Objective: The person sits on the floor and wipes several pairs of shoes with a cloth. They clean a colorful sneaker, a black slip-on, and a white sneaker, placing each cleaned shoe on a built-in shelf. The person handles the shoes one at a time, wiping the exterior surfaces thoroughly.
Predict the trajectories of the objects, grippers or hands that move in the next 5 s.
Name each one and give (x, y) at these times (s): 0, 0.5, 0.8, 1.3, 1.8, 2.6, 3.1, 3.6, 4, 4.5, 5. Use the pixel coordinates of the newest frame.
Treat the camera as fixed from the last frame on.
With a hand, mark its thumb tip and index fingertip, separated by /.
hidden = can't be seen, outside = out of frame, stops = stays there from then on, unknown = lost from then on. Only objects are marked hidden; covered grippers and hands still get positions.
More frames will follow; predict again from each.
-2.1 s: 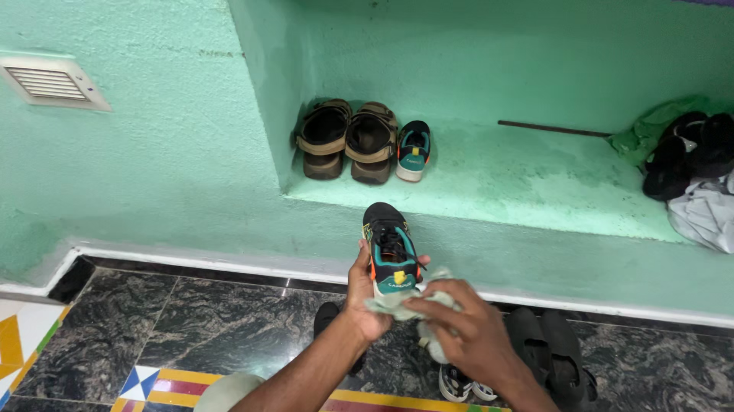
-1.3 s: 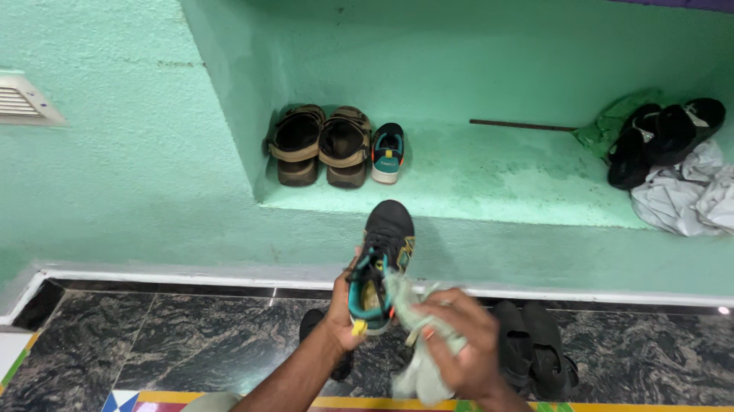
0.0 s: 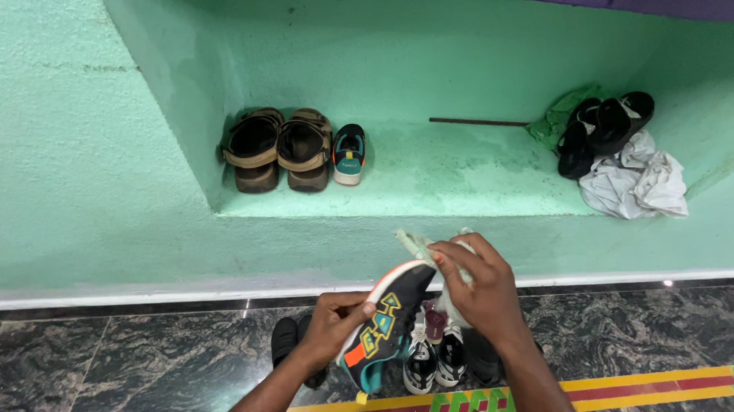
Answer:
black and teal sneaker: (387, 324) (367, 297) (347, 280) (359, 291) (354, 285) (293, 248) (353, 282) (340, 267) (360, 279) (352, 273) (347, 270)
pale green wiping cloth: (442, 265) (398, 271) (416, 329) (418, 248) (395, 277) (344, 380) (361, 329) (377, 282) hidden hidden hidden
left hand: (372, 308)/(378, 302) (342, 277)/(374, 294) (317, 264)/(351, 270) (336, 271)/(370, 289) (328, 263)/(362, 279) (264, 239)/(304, 243) (325, 265)/(374, 285) (308, 256)/(350, 258) (333, 265)/(361, 271) (324, 259)/(357, 266) (321, 255)/(353, 262)
right hand: (437, 259)/(432, 246) (401, 283)/(404, 247) (402, 303)/(399, 284) (430, 272)/(404, 258) (410, 283)/(381, 270) (356, 372)/(335, 374) (380, 297)/(371, 268) (373, 325)/(370, 301) (367, 316)/(361, 295) (380, 333)/(354, 313) (366, 334)/(339, 313)

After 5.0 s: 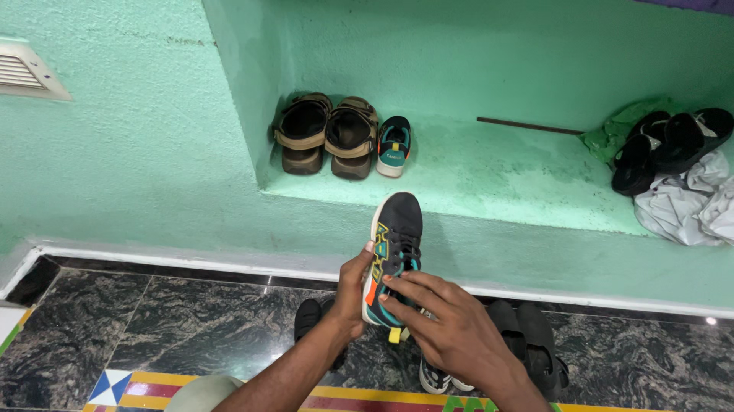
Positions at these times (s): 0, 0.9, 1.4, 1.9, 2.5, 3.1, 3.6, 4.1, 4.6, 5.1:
black and teal sneaker: (393, 261) (403, 238) (439, 166) (423, 146) (428, 153) stops
pale green wiping cloth: hidden (351, 258) (363, 211) (364, 213) (379, 236) (415, 334) (383, 352) (340, 403) (334, 392) (364, 375)
black slip-on shoe: (307, 320) (307, 320) (307, 320) (307, 320) (307, 320) (307, 320) (307, 320) (307, 320) (307, 303) (336, 289)
left hand: (369, 243)/(397, 255) (377, 234)/(402, 240) (389, 250)/(387, 235) (375, 257)/(373, 238) (380, 257)/(382, 238) (392, 289)/(387, 287) (345, 323)/(336, 315) (310, 344)/(297, 345) (319, 340)/(306, 341) (339, 327)/(333, 318)
right hand: (408, 325)/(385, 300) (407, 308)/(412, 282) (432, 197)/(445, 183) (414, 162)/(427, 145) (426, 229)/(430, 211) (422, 303)/(416, 305) (386, 310)/(385, 313) (326, 360)/(328, 361) (318, 345)/(323, 352) (347, 328)/(367, 316)

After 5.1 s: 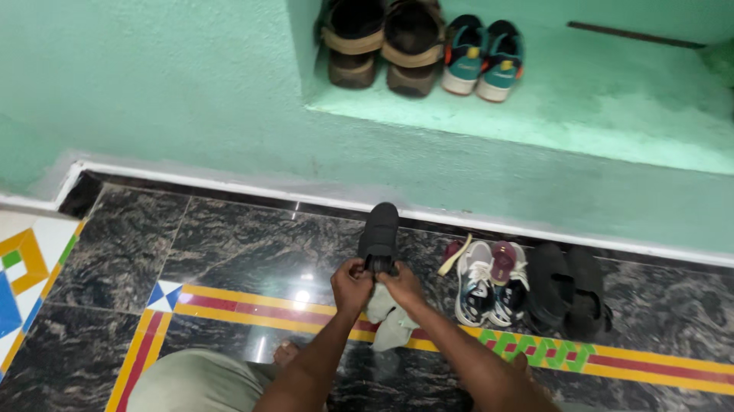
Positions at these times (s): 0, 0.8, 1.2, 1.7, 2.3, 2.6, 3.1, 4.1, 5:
pale green wiping cloth: (391, 318) (522, 306) (474, 277) (404, 237) (402, 248) (436, 289) (485, 347) (489, 296) (558, 243)
black slip-on shoe: (378, 239) outside (623, 385) outside (648, 366) (590, 322) (613, 399) (614, 351) (630, 379)
left hand: (368, 270)/(362, 261) (439, 269)/(457, 250) (444, 287)/(467, 256) (419, 239)/(444, 215) (442, 257)/(454, 227) (421, 225)/(431, 229) (466, 264)/(488, 283) (407, 229)/(454, 243) (443, 257)/(467, 235)
right hand: (376, 272)/(397, 260) (526, 263)/(528, 252) (485, 269)/(489, 228) (449, 300)/(453, 286) (442, 288)/(439, 273) (452, 282)/(456, 275) (502, 254)/(493, 244) (495, 281)/(494, 271) (594, 246)/(570, 206)

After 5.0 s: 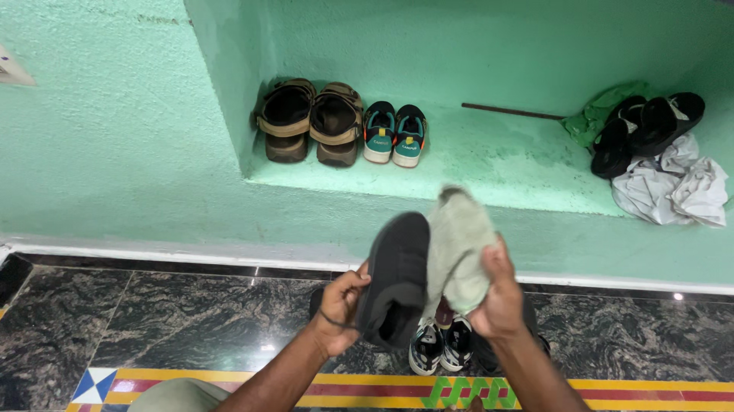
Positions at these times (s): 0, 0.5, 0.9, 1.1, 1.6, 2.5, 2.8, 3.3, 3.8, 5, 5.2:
pale green wiping cloth: (458, 250) (458, 258) (439, 276) (412, 281) (453, 271) (460, 275) (451, 236) (385, 293) (428, 295) (434, 240) (430, 241)
black slip-on shoe: (396, 280) (401, 290) (397, 297) (398, 278) (404, 291) (394, 270) (395, 276) (376, 260) (387, 276) (395, 289) (394, 291)
left hand: (368, 273)/(393, 255) (387, 283)/(396, 261) (404, 299)/(394, 266) (407, 308)/(395, 270) (413, 314)/(399, 264) (387, 287)/(375, 264) (400, 301)/(389, 260) (388, 289)/(367, 241) (390, 293)/(379, 255) (360, 275)/(384, 269) (386, 288)/(387, 271)
right hand: (481, 247)/(463, 220) (474, 231)/(479, 226) (436, 252)/(434, 235) (401, 298)/(389, 285) (471, 238)/(457, 229) (451, 239)/(473, 228) (455, 236)/(465, 224) (396, 294)/(383, 263) (440, 262)/(421, 244) (436, 255)/(424, 239) (430, 255)/(421, 240)

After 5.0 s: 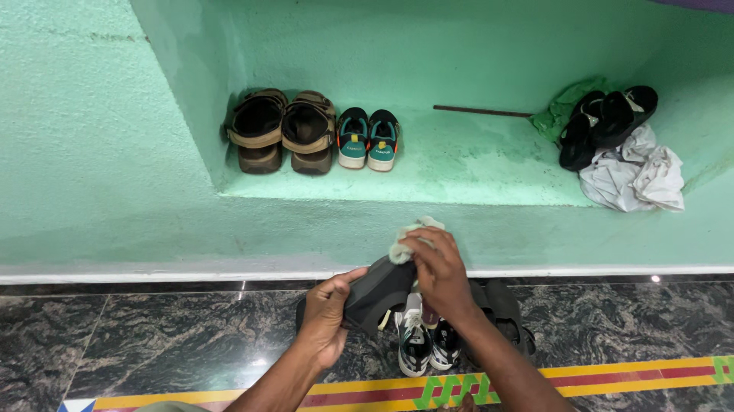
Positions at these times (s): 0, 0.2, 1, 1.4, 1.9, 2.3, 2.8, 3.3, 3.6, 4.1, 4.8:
pale green wiping cloth: (413, 243) (409, 244) (434, 249) (432, 246) (389, 270) (395, 280) (404, 293) (381, 288) (413, 307) (421, 323) (373, 280)
black slip-on shoe: (377, 293) (377, 295) (385, 287) (394, 293) (373, 328) (373, 326) (368, 323) (359, 309) (359, 310) (349, 299) (340, 292)
left hand: (341, 282)/(366, 275) (368, 293)/(369, 276) (365, 298)/(372, 272) (379, 312)/(380, 278) (370, 291)/(376, 278) (360, 292)/(374, 285) (332, 265)/(382, 281) (331, 260)/(366, 267) (330, 258)/(367, 266) (310, 251)/(354, 256) (298, 247)/(358, 255)
right hand: (416, 257)/(403, 242) (410, 258)/(401, 243) (437, 240)/(433, 226) (446, 239)/(440, 223) (381, 289)/(375, 272) (399, 273)/(383, 263) (405, 264)/(392, 260) (377, 303)/(371, 287) (408, 288)/(402, 275) (414, 278)/(415, 297) (426, 268)/(444, 225)

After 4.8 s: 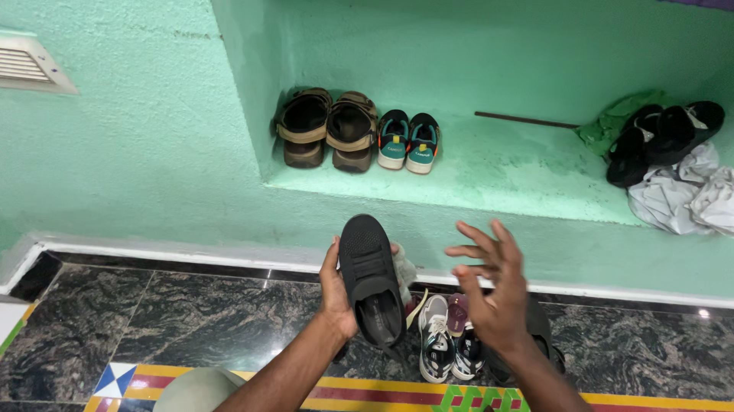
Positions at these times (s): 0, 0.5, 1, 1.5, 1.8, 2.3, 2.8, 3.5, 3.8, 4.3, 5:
pale green wiping cloth: (404, 272) (350, 229) (326, 215) (317, 213) (312, 212) (415, 277) (435, 321) (427, 272) (431, 279) (414, 278) (361, 208)
black slip-on shoe: (372, 280) (385, 280) (364, 268) (364, 262) (356, 255) (369, 282) (381, 287) (374, 273) (356, 253) (379, 273) (375, 261)
left hand: (335, 235)/(391, 247) (339, 245)/(377, 236) (319, 227)/(362, 225) (315, 226)/(358, 221) (301, 228)/(342, 213) (334, 232)/(390, 240) (345, 232)/(398, 250) (339, 226)/(396, 240) (306, 215)/(360, 212) (344, 223)/(390, 235) (332, 243)/(363, 224)
right hand: (458, 265)/(480, 225) (400, 330)/(404, 318) (436, 321)/(443, 324) (410, 339)/(418, 309) (394, 358)/(392, 349) (431, 311)/(438, 297) (437, 276)/(429, 261) (436, 268)/(441, 253) (453, 252)/(456, 245) (412, 277)/(411, 248) (377, 319)/(377, 309)

